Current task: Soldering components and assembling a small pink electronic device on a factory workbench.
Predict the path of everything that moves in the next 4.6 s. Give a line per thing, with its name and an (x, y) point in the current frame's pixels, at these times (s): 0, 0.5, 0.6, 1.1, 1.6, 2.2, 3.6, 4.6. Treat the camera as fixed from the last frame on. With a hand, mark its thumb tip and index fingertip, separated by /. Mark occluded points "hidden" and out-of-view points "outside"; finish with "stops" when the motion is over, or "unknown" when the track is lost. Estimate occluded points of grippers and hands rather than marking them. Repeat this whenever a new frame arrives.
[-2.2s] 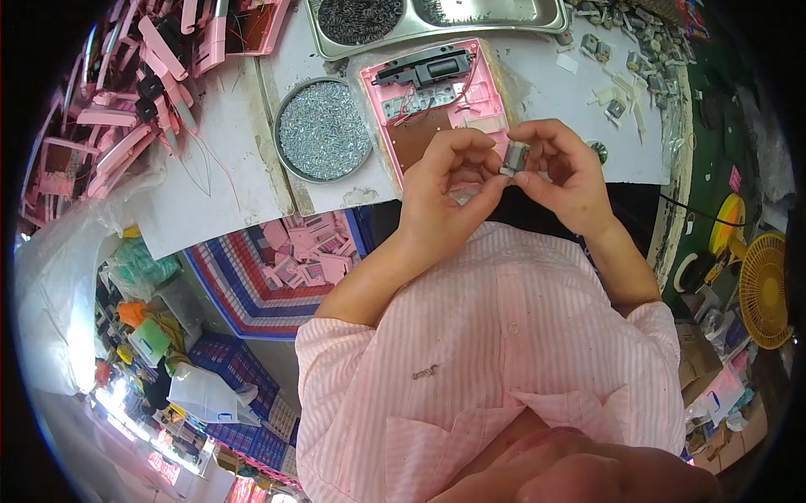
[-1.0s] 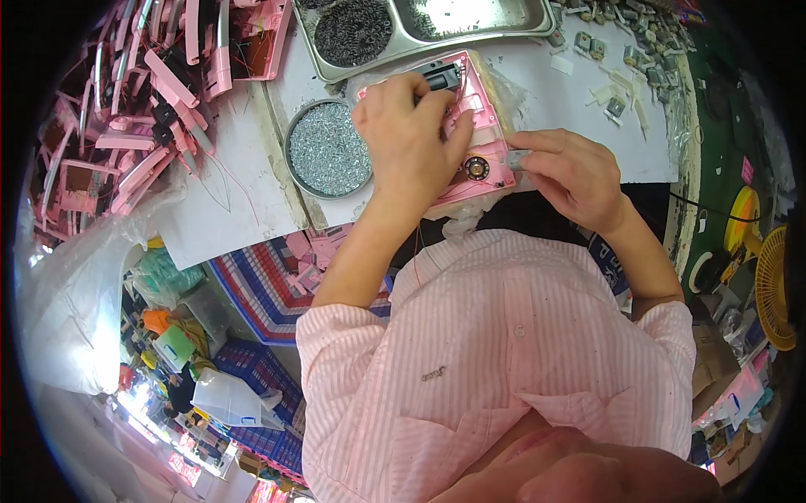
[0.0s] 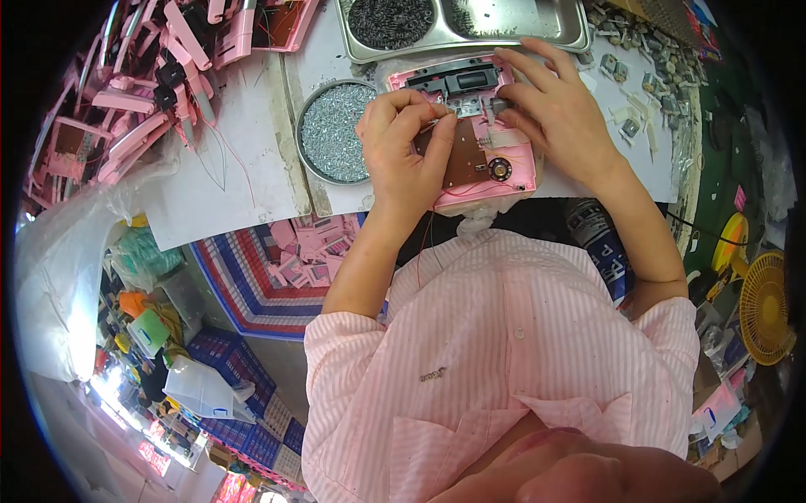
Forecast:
black soldering iron: hidden hidden hidden hidden hidden (734, 157) (566, 117) (597, 178)
left hand: (445, 117)/(440, 113) (456, 103)/(449, 91) (459, 117)/(453, 98) (446, 135)/(439, 125) (492, 122)/(500, 107) (472, 115)/(472, 110) (496, 128)/(491, 122) (496, 114)/(489, 104)
right hand: (509, 112)/(507, 93) (470, 120)/(468, 102) (482, 118)/(480, 104) (493, 113)/(494, 104) (523, 119)/(519, 113) (743, 180)/(744, 177) (529, 127)/(545, 76) (575, 172)/(574, 147)

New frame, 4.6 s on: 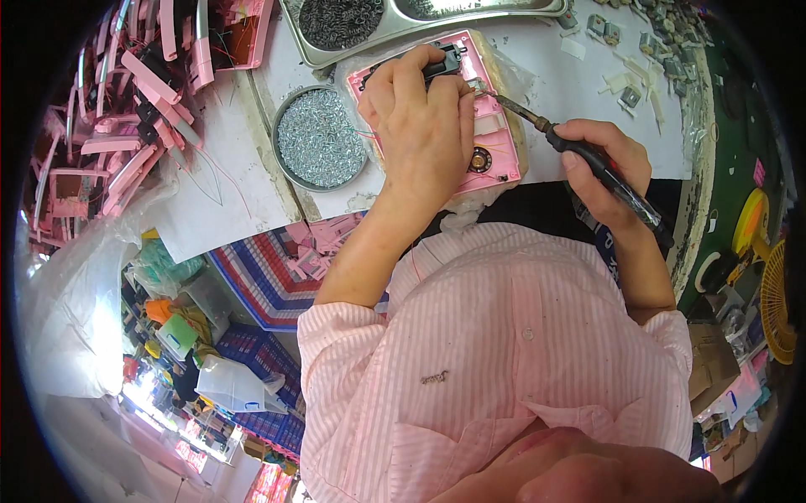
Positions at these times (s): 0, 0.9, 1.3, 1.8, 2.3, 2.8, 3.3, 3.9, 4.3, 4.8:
black soldering iron: (592, 160) (596, 163) (592, 156) (586, 154) (594, 151) (603, 132) (501, 68) (493, 70) (511, 65) (486, 90)
left hand: (470, 99)/(459, 89) (467, 99)/(458, 87) (471, 98)/(457, 83) (471, 96)/(456, 81) (482, 105)/(456, 83) (411, 116)/(406, 111) (440, 105)/(438, 97) (431, 101)/(436, 98) (441, 106)/(441, 103) (430, 102)/(434, 100)
right hand: (564, 156)/(561, 126) (570, 155)/(566, 130) (563, 148)/(557, 123) (556, 146)/(552, 121) (566, 144)/(563, 119) (570, 127)/(569, 92) (453, 94)/(436, 26) (453, 92)/(439, 29) (466, 90)/(454, 18) (447, 104)/(426, 49)

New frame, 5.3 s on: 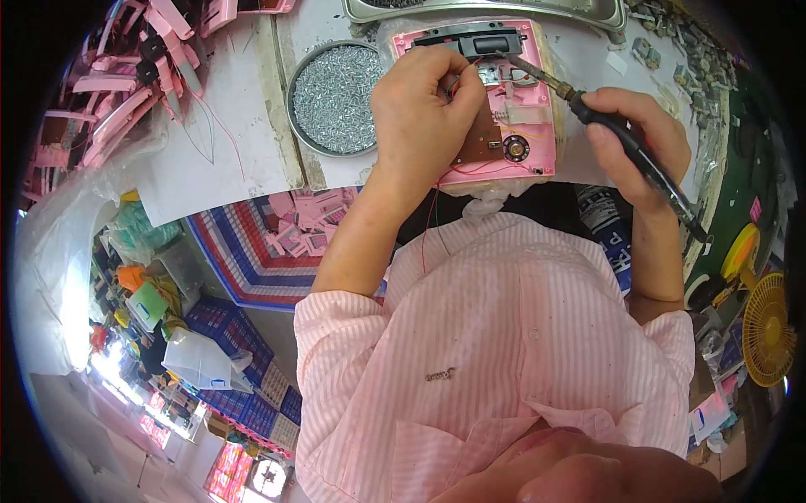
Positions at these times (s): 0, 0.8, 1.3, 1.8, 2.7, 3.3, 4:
black soldering iron: (623, 136) (602, 137) (608, 141) (601, 134) (604, 132) (639, 150) (673, 166)
left hand: (468, 74)/(462, 76) (467, 73)/(461, 74) (469, 70)/(461, 69) (470, 72)/(461, 74) (470, 67)/(460, 67) (469, 67)/(458, 68) (524, 138)/(530, 123)
right hand: (590, 131)/(588, 95) (568, 125)/(562, 96) (572, 134)/(567, 106) (568, 130)/(558, 101) (569, 121)/(559, 94) (611, 140)/(609, 113) (649, 157)/(655, 132)

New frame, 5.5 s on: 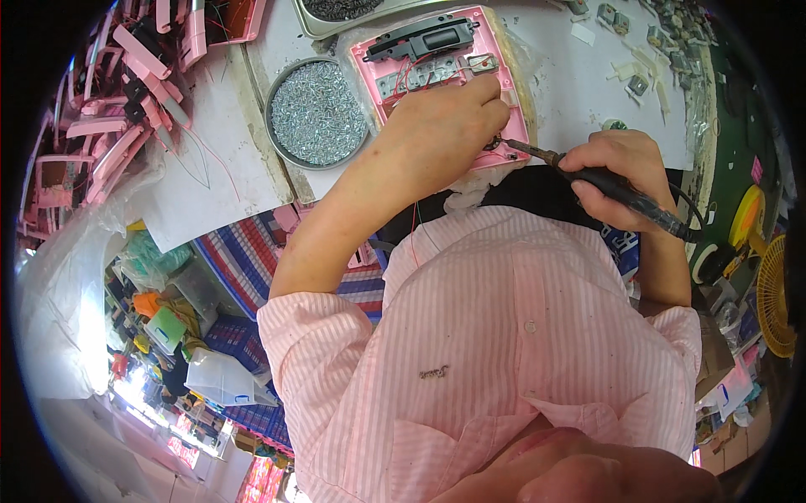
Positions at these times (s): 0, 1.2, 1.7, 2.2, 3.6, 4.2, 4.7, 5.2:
black soldering iron: (608, 184) (639, 183) (643, 183) (636, 188) (650, 184) hidden hidden hidden
left hand: (487, 132)/(492, 121) (479, 122)/(485, 106) (473, 116)/(476, 103) (487, 134)/(495, 122) (479, 136)/(492, 121) (475, 126)/(483, 116) (460, 146)/(469, 128) (478, 85)/(493, 66)
right hand: (578, 185)/(571, 164) (618, 186)/(613, 159) (621, 184)/(616, 157) (613, 189)/(608, 165) (631, 189)/(627, 161) unknown

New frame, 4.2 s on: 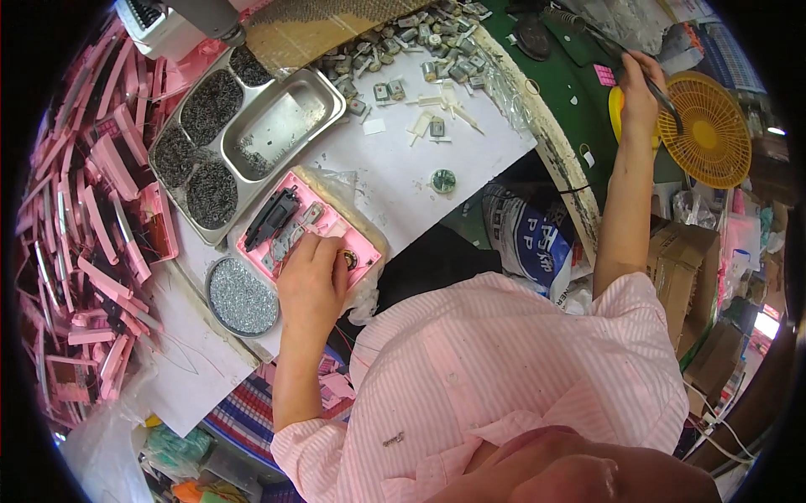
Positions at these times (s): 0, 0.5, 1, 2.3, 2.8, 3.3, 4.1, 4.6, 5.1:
left hand: (339, 255)/(338, 245) (337, 274)/(334, 260) (320, 228)/(317, 212) (334, 287)/(307, 237) (330, 306)/(310, 256) (334, 310)/(319, 265) (321, 313)/(317, 265) (325, 307)/(313, 262) (318, 300)/(310, 254)
right hand: (627, 55)/(631, 49) (472, 134)/(455, 117) (364, 253)/(350, 236) (334, 159)/(342, 140) outside outside outside outside outside

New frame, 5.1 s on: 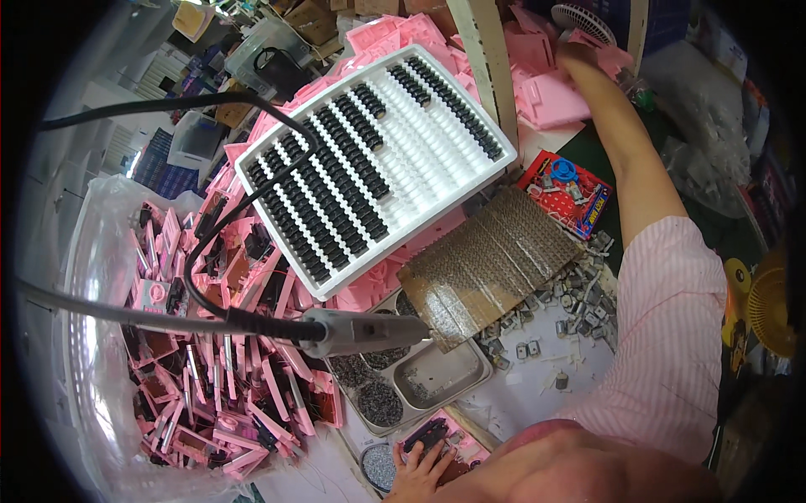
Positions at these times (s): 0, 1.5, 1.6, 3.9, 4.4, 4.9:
pink plastic cover panel: hidden hidden hidden (683, 176) (560, 325) (477, 396)
left hand: (449, 475)/(453, 446) (419, 497)/(418, 483) (416, 498)/(416, 483) (475, 469)/(467, 431) (479, 465)/(471, 429) (480, 468)/(461, 430)
right hand: (566, 58)/(566, 43) (467, 68)/(458, 41) (467, 67)/(459, 40) (696, 217)/(683, 190) (591, 349)/(574, 332) (523, 418)/(509, 361)

